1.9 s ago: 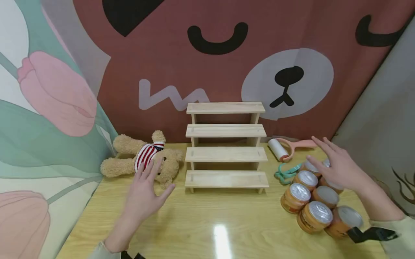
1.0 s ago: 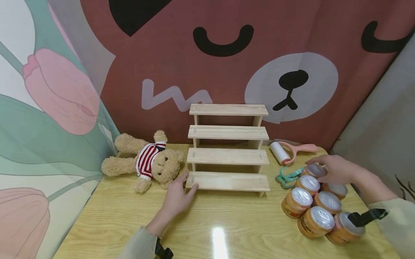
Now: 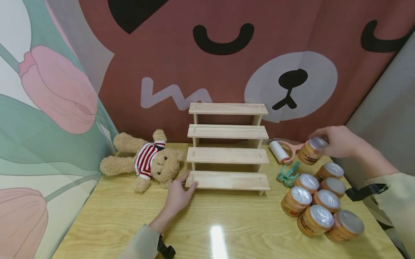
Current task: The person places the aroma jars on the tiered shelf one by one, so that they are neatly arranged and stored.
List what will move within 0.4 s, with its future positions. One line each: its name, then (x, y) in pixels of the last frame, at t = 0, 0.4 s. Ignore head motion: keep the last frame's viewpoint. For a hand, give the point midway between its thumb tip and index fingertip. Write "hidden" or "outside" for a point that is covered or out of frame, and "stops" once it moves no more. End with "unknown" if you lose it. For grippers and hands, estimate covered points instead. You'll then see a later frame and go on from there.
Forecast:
orange aroma jar: (312, 150) (301, 128)
right hand: (314, 145) (303, 120)

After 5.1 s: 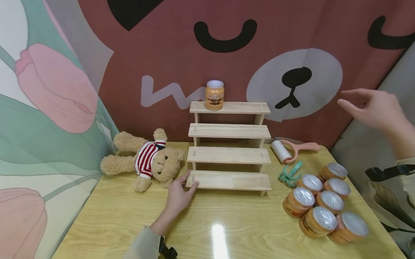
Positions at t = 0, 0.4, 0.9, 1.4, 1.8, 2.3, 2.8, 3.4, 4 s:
orange aroma jar: (333, 173) (333, 173) (333, 173) (333, 173) (332, 172) (330, 166) (324, 148) (305, 125) (282, 106)
right hand: (347, 96) (351, 126) (347, 154) (341, 167) (338, 169) (338, 158) (329, 140) (309, 117) (286, 97)

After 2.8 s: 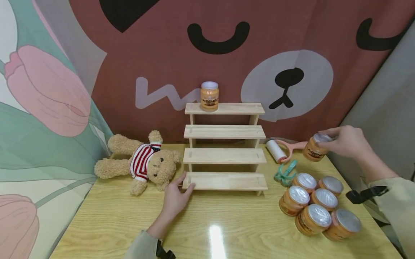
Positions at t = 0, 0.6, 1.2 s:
orange aroma jar: (317, 147) (299, 125) (276, 106)
right hand: (322, 138) (302, 116) (279, 97)

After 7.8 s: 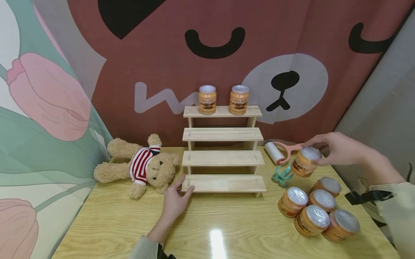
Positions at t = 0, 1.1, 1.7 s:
orange aroma jar: (306, 161) (256, 131) (223, 127)
right hand: (308, 157) (260, 124) (224, 121)

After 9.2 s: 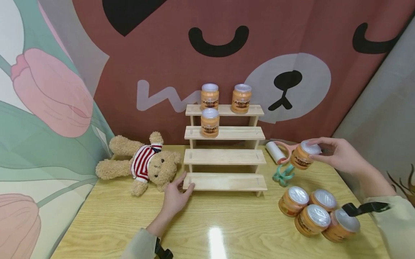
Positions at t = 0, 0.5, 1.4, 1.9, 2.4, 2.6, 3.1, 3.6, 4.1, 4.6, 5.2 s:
orange aroma jar: (305, 155) (287, 134) (250, 124) (243, 124) stops
right hand: (311, 151) (293, 129) (254, 119) (246, 119) (243, 119) (243, 119) (244, 119) (258, 117) (280, 126) (292, 154) (291, 188)

